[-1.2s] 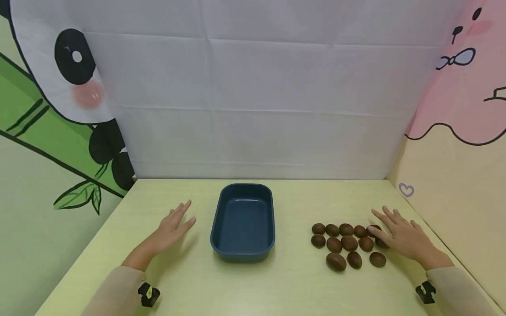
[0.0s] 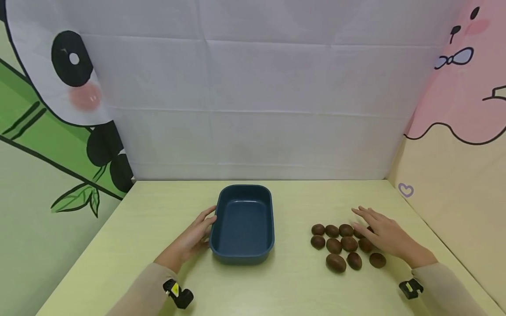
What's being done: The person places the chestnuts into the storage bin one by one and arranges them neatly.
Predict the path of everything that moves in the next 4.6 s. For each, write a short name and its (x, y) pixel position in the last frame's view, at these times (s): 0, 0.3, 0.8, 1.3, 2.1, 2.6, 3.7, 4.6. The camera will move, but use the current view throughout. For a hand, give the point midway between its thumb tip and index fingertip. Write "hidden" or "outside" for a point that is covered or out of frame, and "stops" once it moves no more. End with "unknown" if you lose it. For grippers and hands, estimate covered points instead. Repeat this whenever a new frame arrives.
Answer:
small brown chestnut: (318, 229) (318, 229) (318, 229) (317, 229) (313, 218) (289, 204) (236, 193) (234, 204)
right hand: (345, 217) (330, 218) (314, 224) (311, 229) (305, 220) (280, 206) (226, 193) (227, 205)

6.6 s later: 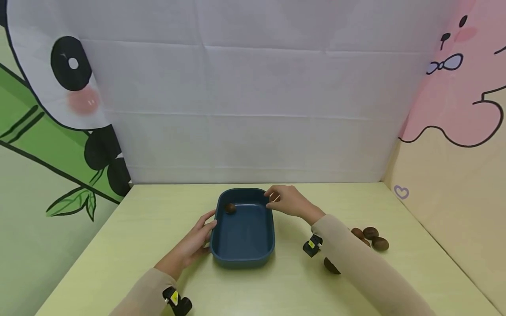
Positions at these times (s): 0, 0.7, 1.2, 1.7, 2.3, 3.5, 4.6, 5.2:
small brown chestnut: (315, 244) (315, 244) (315, 244) (316, 243) (304, 228) (237, 203) (232, 216) (230, 217)
right hand: (258, 201) (291, 229) (303, 242) (304, 244) (293, 228) (228, 205) (222, 216) (222, 217)

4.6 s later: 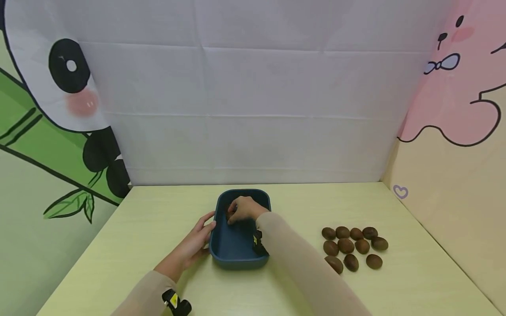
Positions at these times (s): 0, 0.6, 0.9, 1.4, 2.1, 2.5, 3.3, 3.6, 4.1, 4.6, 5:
large brown chestnut: (334, 264) (334, 264) (334, 264) (334, 264) (334, 264) (334, 264) (334, 264) (334, 264) (330, 267) (327, 265) (309, 247)
right hand: (221, 217) (222, 217) (222, 214) (228, 203) (249, 203) (269, 209) (311, 247) (321, 257) (321, 266) (317, 265) (298, 247)

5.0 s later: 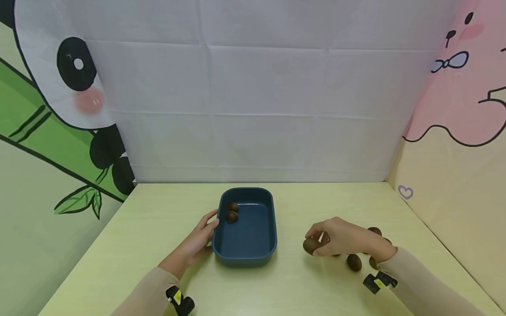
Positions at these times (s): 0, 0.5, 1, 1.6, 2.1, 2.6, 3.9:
large brown chestnut: (312, 246) (282, 224) (254, 218) (237, 222) (233, 225) stops
right hand: (302, 246) (273, 224) (246, 218) (229, 221) (227, 225) (226, 221) (256, 207)

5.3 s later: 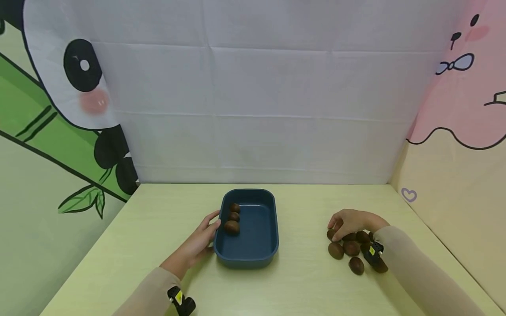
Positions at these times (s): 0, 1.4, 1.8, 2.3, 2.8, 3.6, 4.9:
brown chestnut: (333, 234) (318, 225) (296, 225) (261, 230) (243, 236) (231, 239) (230, 239)
right hand: (324, 234) (310, 225) (287, 225) (252, 230) (234, 237) (226, 239) (250, 225)

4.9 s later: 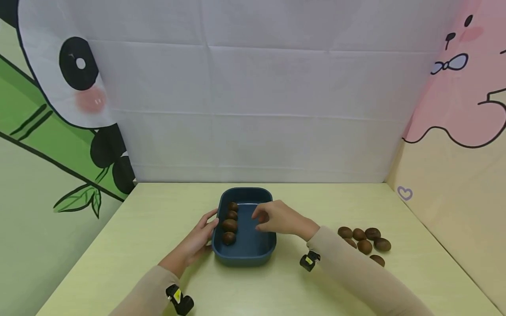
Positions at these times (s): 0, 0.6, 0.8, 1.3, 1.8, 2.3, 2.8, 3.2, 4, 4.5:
brown chestnut: (332, 248) (332, 248) (332, 248) (332, 248) (332, 248) (329, 246) (314, 238) (300, 233) (258, 236) (234, 248)
right hand: (248, 224) (280, 223) (292, 226) (317, 242) (320, 250) (317, 247) (304, 239) (289, 235) (247, 236) (225, 248)

